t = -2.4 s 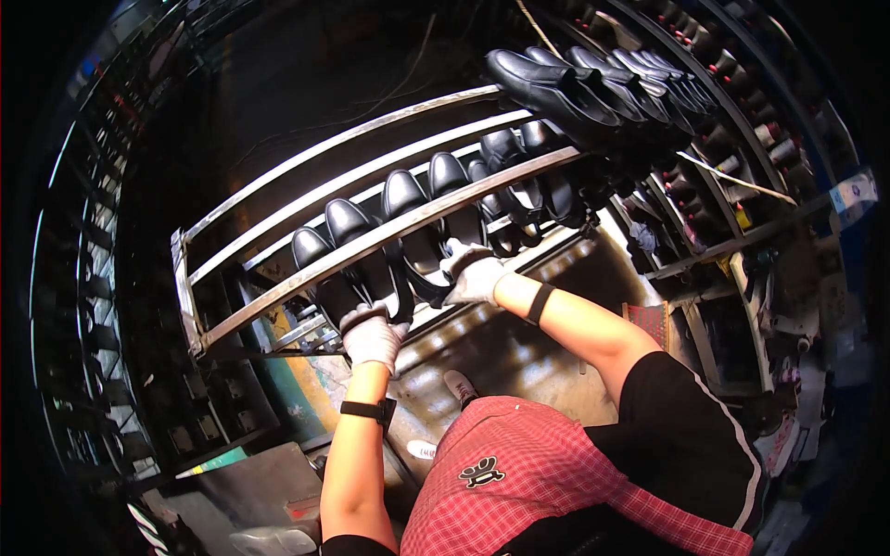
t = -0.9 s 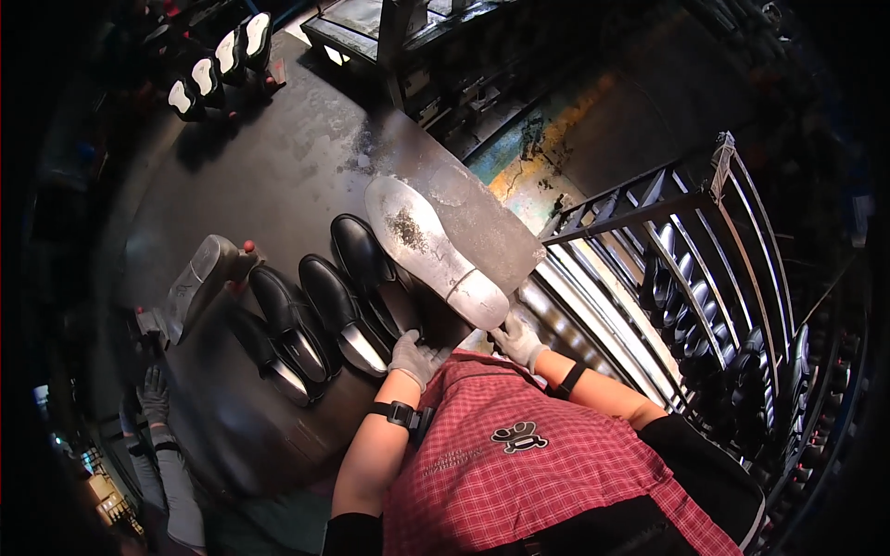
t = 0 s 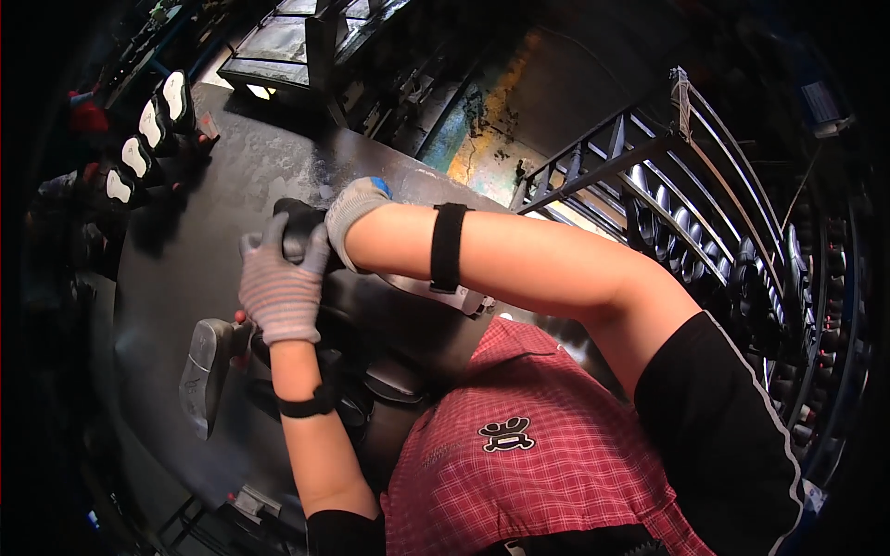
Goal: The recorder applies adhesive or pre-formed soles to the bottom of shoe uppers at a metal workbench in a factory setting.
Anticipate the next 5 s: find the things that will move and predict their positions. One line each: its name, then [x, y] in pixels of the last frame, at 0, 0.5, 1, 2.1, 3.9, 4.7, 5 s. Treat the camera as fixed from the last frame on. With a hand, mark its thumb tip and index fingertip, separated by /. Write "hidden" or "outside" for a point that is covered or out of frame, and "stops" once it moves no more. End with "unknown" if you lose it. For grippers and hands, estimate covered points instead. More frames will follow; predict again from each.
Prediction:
black leather shoe upper: [303, 229] [399, 265] [425, 270] [210, 97] stops
black leather shoe upper: [387, 378] [387, 378] [387, 378] [357, 354] [389, 247] [431, 251] [360, 218]
metal shoe last: [206, 373] [206, 373] [206, 373] [405, 232] hidden hidden hidden
metal shoe last: hidden hidden hidden hidden [209, 419] [198, 399] [204, 412]
left hand: [324, 232]/[282, 216] [520, 272]/[500, 268] [270, 332]/[239, 350] [408, 382]/[421, 399] [415, 205]/[421, 208] [205, 420]/[208, 415] [202, 440]/[203, 419]
right hand: [371, 263]/[354, 242] [510, 293]/[518, 269] [510, 349]/[491, 320] [468, 307]/[445, 244] [467, 282]/[463, 247] [505, 339]/[495, 302] [422, 294]/[409, 245]

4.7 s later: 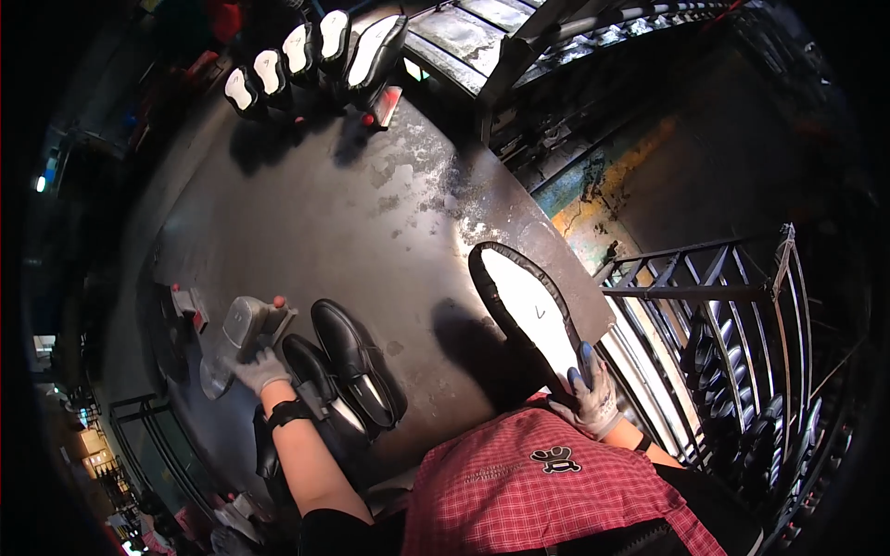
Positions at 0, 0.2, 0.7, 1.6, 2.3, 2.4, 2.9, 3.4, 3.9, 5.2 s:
black leather shoe upper: [526, 309] [471, 247] [391, 79] stops
black leather shoe upper: [356, 361] [356, 361] [356, 361] [391, 382] [416, 289] [418, 281] [536, 306] [513, 315] [479, 302] [253, 213]
metal shoe last: [236, 342] [232, 351] [320, 308] [509, 319] [464, 316] [463, 306] hidden hidden hidden hidden
metal shoe last: hidden hidden hidden [256, 353] [256, 353] [256, 353] [256, 353] [256, 353] [240, 353] [525, 322]
left hand: [226, 357]/[230, 351] [212, 369]/[221, 350] [357, 310]/[367, 291] [395, 425]/[405, 419] [411, 312]/[354, 286] [416, 301]/[360, 272] [559, 313]/[554, 309] [585, 359]/[578, 343] [211, 371]/[222, 353] [369, 417]/[369, 413]
right hand: [549, 410]/[560, 377] [499, 343]/[509, 295] [418, 320]/[381, 287] [536, 386]/[533, 357] [476, 318]/[470, 298] [474, 310]/[466, 293] [577, 383]/[580, 352] [578, 345]/[562, 328] [527, 381]/[550, 311] [556, 401]/[593, 343]

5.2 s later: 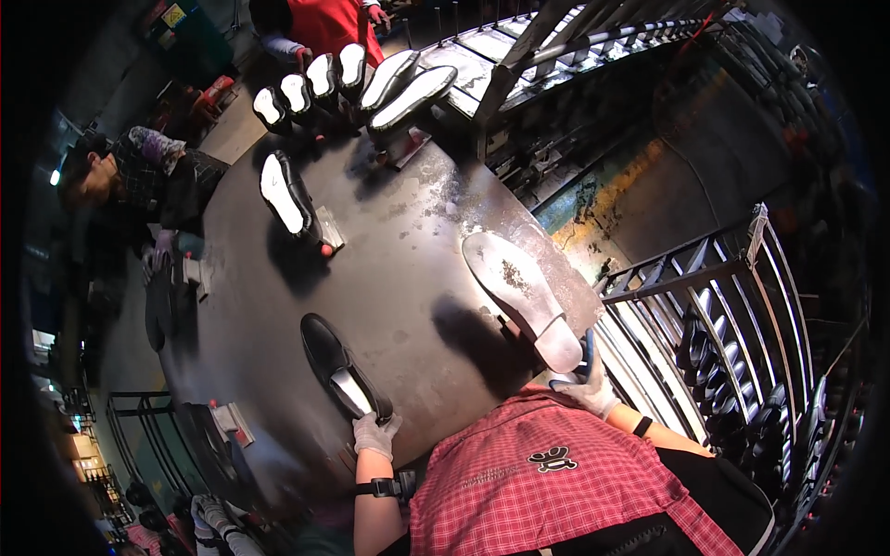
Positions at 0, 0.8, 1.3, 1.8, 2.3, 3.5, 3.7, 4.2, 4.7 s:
black leather shoe upper: [343, 370] [435, 248] [471, 220] [534, 267] [522, 263] hidden hidden hidden hidden
black leather shoe upper: hidden hidden hidden hidden hidden [703, 329] [703, 329] [701, 318] [685, 339]
metal shoe last: [521, 299] [496, 277] [520, 295] hidden hidden hidden hidden hidden hidden
left hand: [372, 406]/[372, 404] [410, 302]/[378, 288] [458, 177]/[469, 200] [582, 339]/[569, 330] [581, 332]/[576, 305] [470, 311]/[467, 300] [561, 346]/[561, 337] [664, 389]/[678, 366] [662, 399]/[653, 382]
right hand: [554, 383]/[587, 330] [500, 331]/[505, 303] [481, 255]/[488, 257] [565, 354]/[569, 342] [586, 320]/[556, 312] [503, 319]/[510, 292] [600, 388]/[611, 373] [675, 399]/[682, 397] [667, 406]/[669, 405]

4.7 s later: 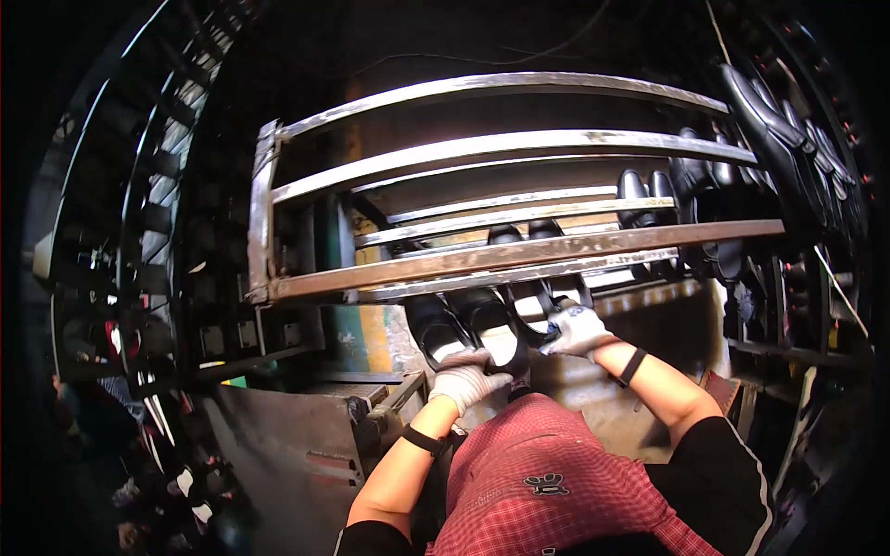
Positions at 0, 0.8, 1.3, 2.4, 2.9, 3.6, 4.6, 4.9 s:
black leather shoe upper: [559, 271] [250, 523] [272, 519] [290, 519] stops
black leather shoe upper: [520, 281] [267, 530] [294, 531] [300, 541] stops
black leather shoe upper: [484, 320] [297, 544] [321, 543] [334, 540] stops
black leather shoe upper: [438, 331] outside outside outside outside outside [354, 551] [354, 551]
metal shoe last: hidden hidden hidden hidden hidden outside [231, 512] [212, 494]
left hand: [509, 381]/[486, 368] [364, 544]/[352, 547] [380, 545]/[370, 547] [356, 551]/[362, 555] outside outside [238, 505]/[240, 482] [239, 462]/[248, 441]
right hand: [544, 354]/[554, 338] [348, 514]/[333, 501] [370, 523]/[354, 510] [322, 496]/[313, 463] [331, 459]/[313, 431] [331, 466]/[309, 439] [254, 500]/[220, 494] [273, 487]/[240, 452]

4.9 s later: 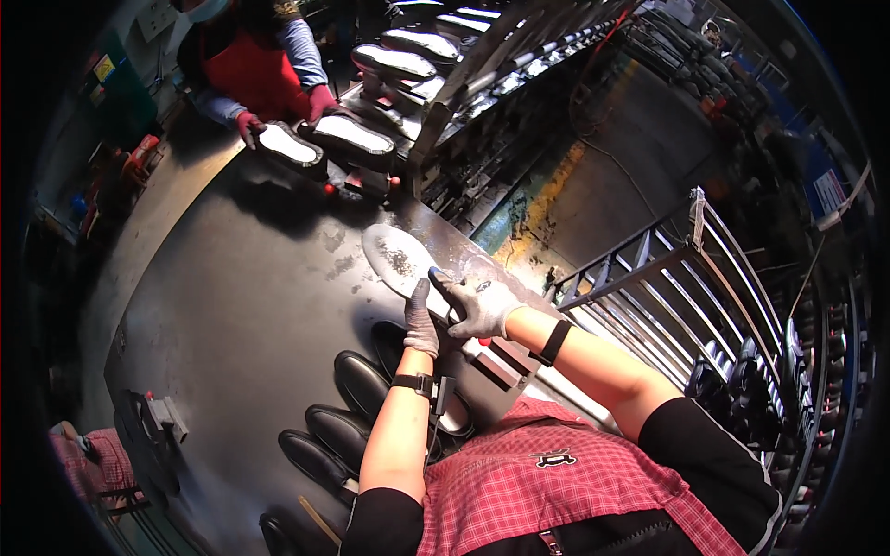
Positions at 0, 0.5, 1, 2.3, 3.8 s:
black leather shoe upper: [400, 354] [400, 354] [427, 375] [478, 296] [282, 210]
metal shoe last: [412, 271] [470, 331] [484, 338] hidden hidden
metal shoe last: hidden hidden hidden [253, 492] [286, 329]
left hand: [424, 280]/[442, 275] [461, 431]/[482, 448] [443, 419]/[447, 413] [519, 319]/[513, 318] [296, 348]/[316, 332]
right hand: [456, 333]/[440, 274] [508, 394]/[498, 343] [526, 392]/[525, 369] [548, 367]/[546, 347] [366, 357]/[326, 312]

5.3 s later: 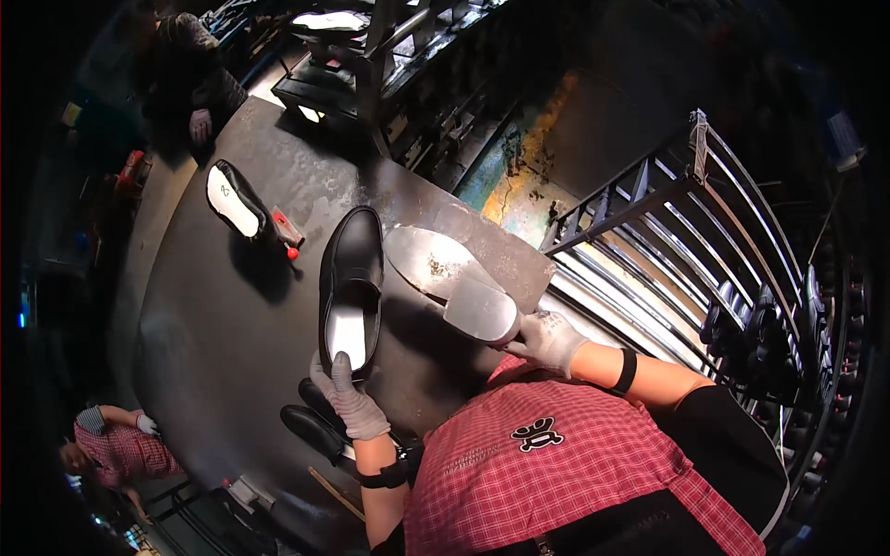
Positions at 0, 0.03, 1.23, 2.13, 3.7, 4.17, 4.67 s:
black leather shoe upper: [350, 289] [350, 284] [442, 274] [277, 178] [191, 147] stops
black leather shoe upper: [320, 400] [320, 400] [320, 400] [320, 400] [320, 400] [320, 400] [365, 415]
metal shoe last: hidden hidden hidden hidden [227, 452] [253, 372] [392, 260]
left hand: [338, 356]/[326, 348] [336, 350]/[322, 343] [546, 304]/[531, 291] [345, 413]/[320, 410] [219, 464]/[219, 457] [255, 388]/[260, 366] [397, 444]/[423, 458]
right hand: [498, 349]/[501, 323] [488, 345]/[492, 318] [518, 311]/[507, 302] [319, 250]/[323, 198] [308, 174]/[306, 174] [317, 350]/[272, 322] [443, 310]/[423, 254]

